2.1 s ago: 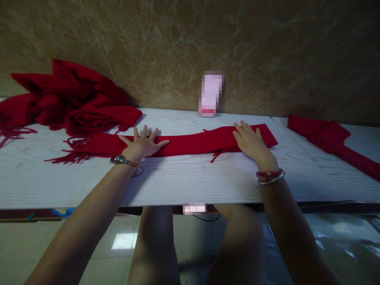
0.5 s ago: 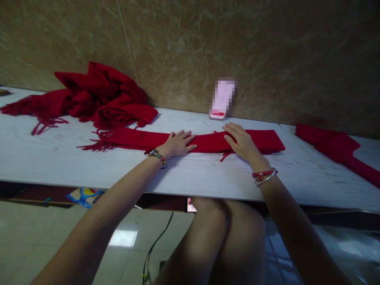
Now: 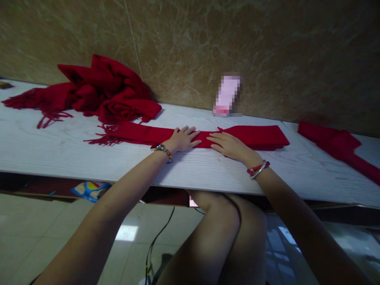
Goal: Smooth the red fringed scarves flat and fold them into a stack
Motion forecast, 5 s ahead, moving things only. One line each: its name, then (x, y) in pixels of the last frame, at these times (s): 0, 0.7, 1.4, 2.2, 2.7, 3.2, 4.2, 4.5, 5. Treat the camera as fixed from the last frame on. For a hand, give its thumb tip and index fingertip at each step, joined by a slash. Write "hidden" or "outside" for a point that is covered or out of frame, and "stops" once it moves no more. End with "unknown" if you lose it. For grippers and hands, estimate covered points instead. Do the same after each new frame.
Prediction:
left hand: (200, 141)/(199, 132) (178, 138)/(177, 129) (156, 134)/(158, 127) (155, 133)/(156, 127) (150, 136)/(151, 129) (148, 133)/(150, 128) (144, 131)/(139, 125) (140, 129)/(133, 124) (125, 128)/(116, 131)
right hand: (211, 147)/(205, 139) (204, 147)/(198, 138) (183, 146)/(176, 139) (185, 147)/(178, 140) (193, 143)/(179, 138) (191, 142)/(178, 138) (191, 144)/(176, 141) stops

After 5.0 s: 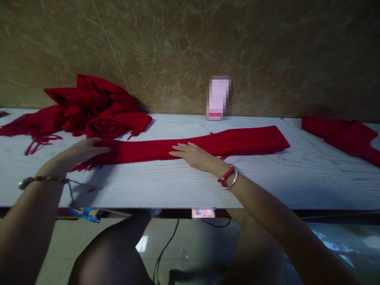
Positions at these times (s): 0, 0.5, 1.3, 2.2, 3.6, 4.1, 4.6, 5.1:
left hand: (114, 144)/(107, 147) (82, 135)/(81, 134) (142, 153)/(145, 144) (144, 153)/(147, 143) (175, 152)/(171, 143) (179, 151)/(177, 139) (184, 153)/(181, 143) (184, 153)/(180, 144)
right hand: (184, 156)/(168, 154) (183, 156)/(169, 154) (182, 157)/(170, 153) (182, 154)/(174, 151) (197, 151)/(193, 142) (231, 136)/(228, 127) (233, 142)/(229, 132) (218, 149)/(214, 137)

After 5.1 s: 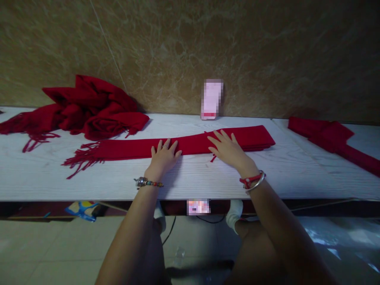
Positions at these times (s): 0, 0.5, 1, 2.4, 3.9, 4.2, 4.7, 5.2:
left hand: (179, 150)/(176, 142) (183, 147)/(180, 140) (182, 148)/(179, 140) (168, 146)/(163, 140) unknown
right hand: (211, 147)/(208, 136) (204, 144)/(203, 133) (205, 142)/(204, 133) (191, 153)/(190, 145) (224, 141)/(222, 133) (252, 138)/(253, 131) (197, 157)/(192, 155) (200, 157)/(192, 153)

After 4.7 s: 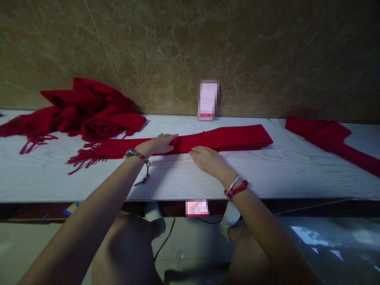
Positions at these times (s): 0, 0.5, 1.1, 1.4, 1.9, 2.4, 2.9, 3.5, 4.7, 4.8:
red fringed scarf: (178, 145) (178, 145) (178, 145) (178, 145) (178, 145) (178, 145) (175, 145) (229, 126) (234, 134) (233, 134)
left hand: (172, 146)/(177, 137) (180, 139)/(179, 140) (177, 139)/(177, 138) (177, 139)/(176, 139) (181, 139)/(184, 138) (181, 138)/(184, 136) (182, 135)/(183, 134) (247, 87)/(250, 84) (229, 127)/(237, 124) (229, 131)/(236, 128)
right hand: (194, 157)/(188, 156) (196, 157)/(188, 153) (187, 152)/(186, 152) (186, 151)/(185, 152) (184, 151)/(183, 154) (180, 150)/(180, 152) (179, 146)/(179, 151) (264, 103)/(254, 97) (271, 136)/(264, 128) (270, 136)/(263, 128)

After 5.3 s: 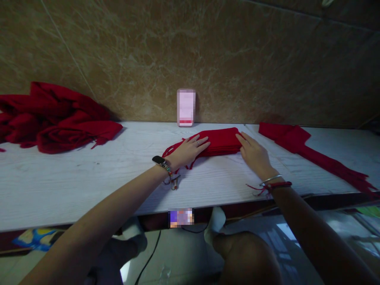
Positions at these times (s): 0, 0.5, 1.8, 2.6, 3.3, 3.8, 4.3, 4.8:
red fringed scarf: (208, 143) (208, 145) (171, 154) (175, 154) stops
left hand: (197, 149)/(209, 143) (222, 153)/(221, 136) (164, 161)/(168, 145) (161, 157)/(173, 147) (161, 157)/(174, 149) (153, 165)/(173, 156) (155, 164)/(172, 156) (163, 160)/(172, 150)
right hand: (243, 146)/(235, 135) (243, 145)/(232, 133) (200, 149)/(185, 137) (213, 160)/(198, 143) (208, 157)/(194, 144) (212, 162)/(196, 153) (210, 153)/(194, 146) (212, 157)/(198, 150)

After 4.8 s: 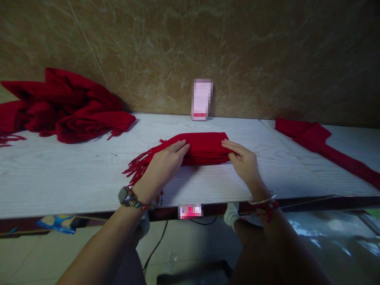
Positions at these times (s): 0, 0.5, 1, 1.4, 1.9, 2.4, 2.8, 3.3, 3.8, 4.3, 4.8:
red fringed scarf: (190, 149) (189, 149) (189, 149) (189, 149) (189, 149) (189, 149) (189, 149) (191, 150) (209, 153) (217, 154) (217, 154)
left hand: (181, 153)/(189, 144) (177, 153)/(190, 141) (178, 155)/(188, 143) (190, 148)/(193, 139) (192, 150)/(191, 139) (192, 150)/(191, 138) (190, 149)/(184, 136) (189, 149)/(183, 137) (207, 158)/(202, 142) (181, 160)/(191, 150) (203, 170)/(205, 149)
right hand: (231, 153)/(217, 145) (225, 152)/(210, 145) (228, 156)/(213, 147) (211, 141)/(205, 130) (221, 146)/(214, 136) (207, 149)/(205, 137) (216, 149)/(209, 137) (229, 145)/(221, 131) (220, 149)/(215, 140) stops

